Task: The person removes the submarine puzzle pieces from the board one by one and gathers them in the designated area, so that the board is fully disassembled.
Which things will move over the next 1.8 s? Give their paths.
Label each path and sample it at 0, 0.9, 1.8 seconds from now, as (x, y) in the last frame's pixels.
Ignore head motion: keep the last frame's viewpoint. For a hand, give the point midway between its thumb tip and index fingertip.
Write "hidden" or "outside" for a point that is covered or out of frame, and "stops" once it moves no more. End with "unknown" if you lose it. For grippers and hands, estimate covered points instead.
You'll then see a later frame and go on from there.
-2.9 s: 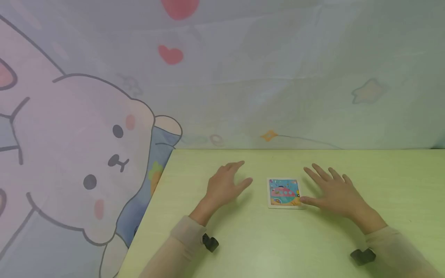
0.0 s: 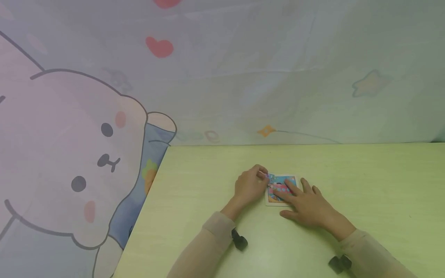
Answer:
blue corner puzzle piece with purple marks: (270, 178) (228, 177) (220, 176)
left hand: (263, 174) (224, 172) (216, 172)

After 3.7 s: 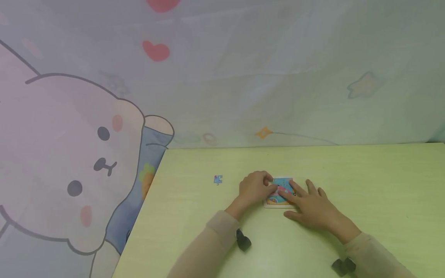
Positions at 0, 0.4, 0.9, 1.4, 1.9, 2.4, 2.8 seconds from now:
blue edge puzzle piece with two tabs: (279, 181) (279, 181) (278, 182) (279, 179) (270, 177) (248, 174) (232, 175)
left hand: (269, 181) (270, 181) (270, 181) (269, 178) (262, 175) (241, 173) (226, 174)

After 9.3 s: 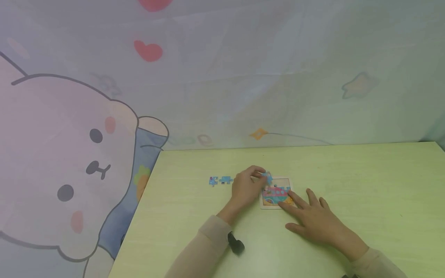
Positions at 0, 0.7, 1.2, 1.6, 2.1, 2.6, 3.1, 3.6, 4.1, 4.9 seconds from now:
light blue corner puzzle piece: (268, 178) (239, 177) stops
left hand: (261, 172) (236, 172) (236, 173) (236, 174) (235, 170) (246, 177) (258, 185) (261, 188) stops

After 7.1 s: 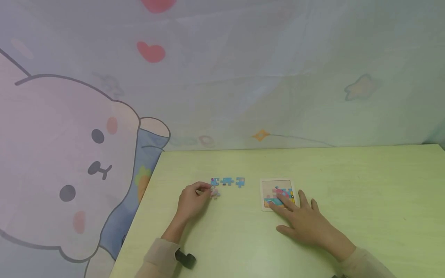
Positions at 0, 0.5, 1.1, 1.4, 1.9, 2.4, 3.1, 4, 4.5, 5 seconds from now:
left hand: (211, 185) (209, 188) (214, 186) (221, 186) (241, 186) (262, 186) (271, 190) stops

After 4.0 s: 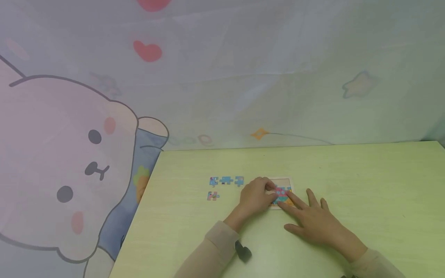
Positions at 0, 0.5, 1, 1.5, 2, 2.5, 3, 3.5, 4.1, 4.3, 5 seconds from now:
pink center puzzle piece: (279, 192) (277, 190) (278, 189) (272, 190) (250, 189) (229, 191) (226, 193) stops
left hand: (271, 190) (270, 188) (271, 187) (265, 185) (244, 184) (226, 186) (222, 189) (222, 189) (234, 186) (242, 186) (274, 186)

